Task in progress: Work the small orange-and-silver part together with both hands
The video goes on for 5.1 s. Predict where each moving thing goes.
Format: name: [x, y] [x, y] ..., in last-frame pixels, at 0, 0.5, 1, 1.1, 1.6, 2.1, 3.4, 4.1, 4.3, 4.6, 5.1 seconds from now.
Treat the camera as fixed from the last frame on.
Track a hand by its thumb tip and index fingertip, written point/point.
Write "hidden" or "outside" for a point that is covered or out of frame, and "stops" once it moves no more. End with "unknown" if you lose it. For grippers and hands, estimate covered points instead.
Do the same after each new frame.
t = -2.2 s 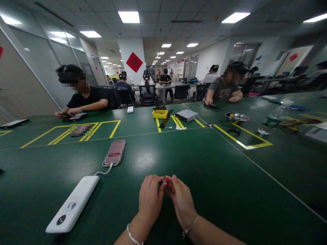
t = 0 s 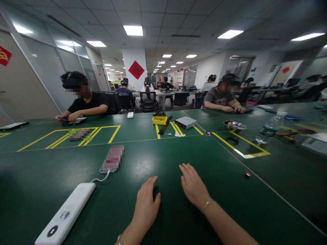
small orange plastic piece: [247, 174] [247, 174] [242, 171] [242, 170] [240, 171] [238, 171] [170, 179] [167, 185] [166, 185] stops
small silver metal piece: [249, 175] [249, 175] hidden hidden hidden hidden [157, 185] [159, 187] stops
left hand: [156, 193]/[157, 178] [158, 197]/[161, 182] [158, 198]/[161, 184] [158, 198]/[161, 184] [158, 197]/[161, 184] [160, 198]/[162, 192] [157, 187]/[159, 181] [158, 189]/[159, 184] [159, 192]/[160, 187] [156, 185]/[161, 191] [159, 193]/[158, 189]
right hand: [183, 176]/[180, 165] [209, 165]/[211, 159] [242, 172]/[242, 171] [240, 171]/[239, 170] [238, 170]/[236, 168] [161, 194]/[160, 194] [171, 178]/[170, 176] [168, 180]/[169, 183] [168, 181]/[168, 183] [169, 180]/[165, 183] [166, 184]/[165, 183]

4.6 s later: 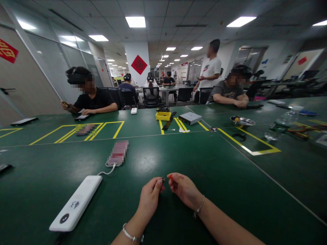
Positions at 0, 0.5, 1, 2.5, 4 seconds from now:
small orange plastic piece: [170, 177] [169, 179] [167, 181] [165, 182] [248, 169]
small silver metal piece: [163, 179] [164, 181] [163, 184] [161, 185] [252, 171]
left hand: [161, 180]/[165, 186] [163, 187]/[163, 183] [162, 186]/[161, 186] [163, 186]/[159, 188] [164, 191]/[165, 176]
right hand: [173, 176]/[169, 178] [171, 179]/[169, 178] [167, 182]/[167, 180] [167, 184]/[161, 181] [182, 174]/[180, 164]

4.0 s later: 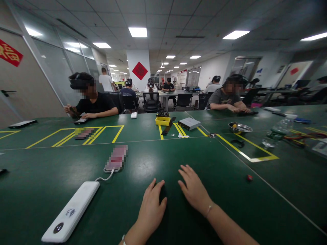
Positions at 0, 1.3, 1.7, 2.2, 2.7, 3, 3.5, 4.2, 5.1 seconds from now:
small orange plastic piece: [249, 178] [249, 178] [249, 178] [249, 178] [249, 178] [234, 180] [208, 183] [172, 188] [171, 186]
small silver metal piece: [250, 178] hidden hidden hidden [165, 192] stops
left hand: [162, 198]/[164, 182] [165, 202]/[167, 189] [165, 202]/[167, 189] [166, 201]/[166, 187] [165, 194]/[166, 190] [162, 190]/[164, 187] [164, 194]/[167, 189] [164, 193]/[167, 192] [165, 195]/[165, 190]
right hand: [181, 180]/[179, 170] [245, 175]/[243, 174] [243, 174]/[242, 175] [207, 171]/[205, 171] [198, 172]/[196, 166] [241, 174]/[240, 170] [197, 175]/[194, 174] [172, 185]/[171, 185] [172, 183]/[172, 184]

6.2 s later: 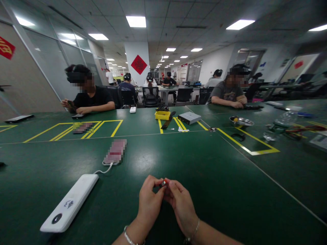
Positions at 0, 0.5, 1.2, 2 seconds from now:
small orange plastic piece: [166, 182] [224, 158] [245, 168] hidden
small silver metal piece: [163, 184] [194, 179] [247, 170] hidden
left hand: [163, 186]/[163, 186] [161, 186]/[160, 175] [162, 188]/[165, 178] [164, 188]/[166, 178]
right hand: [171, 182]/[165, 184] [223, 159]/[222, 158] [217, 159]/[218, 154] [238, 165]/[245, 162]

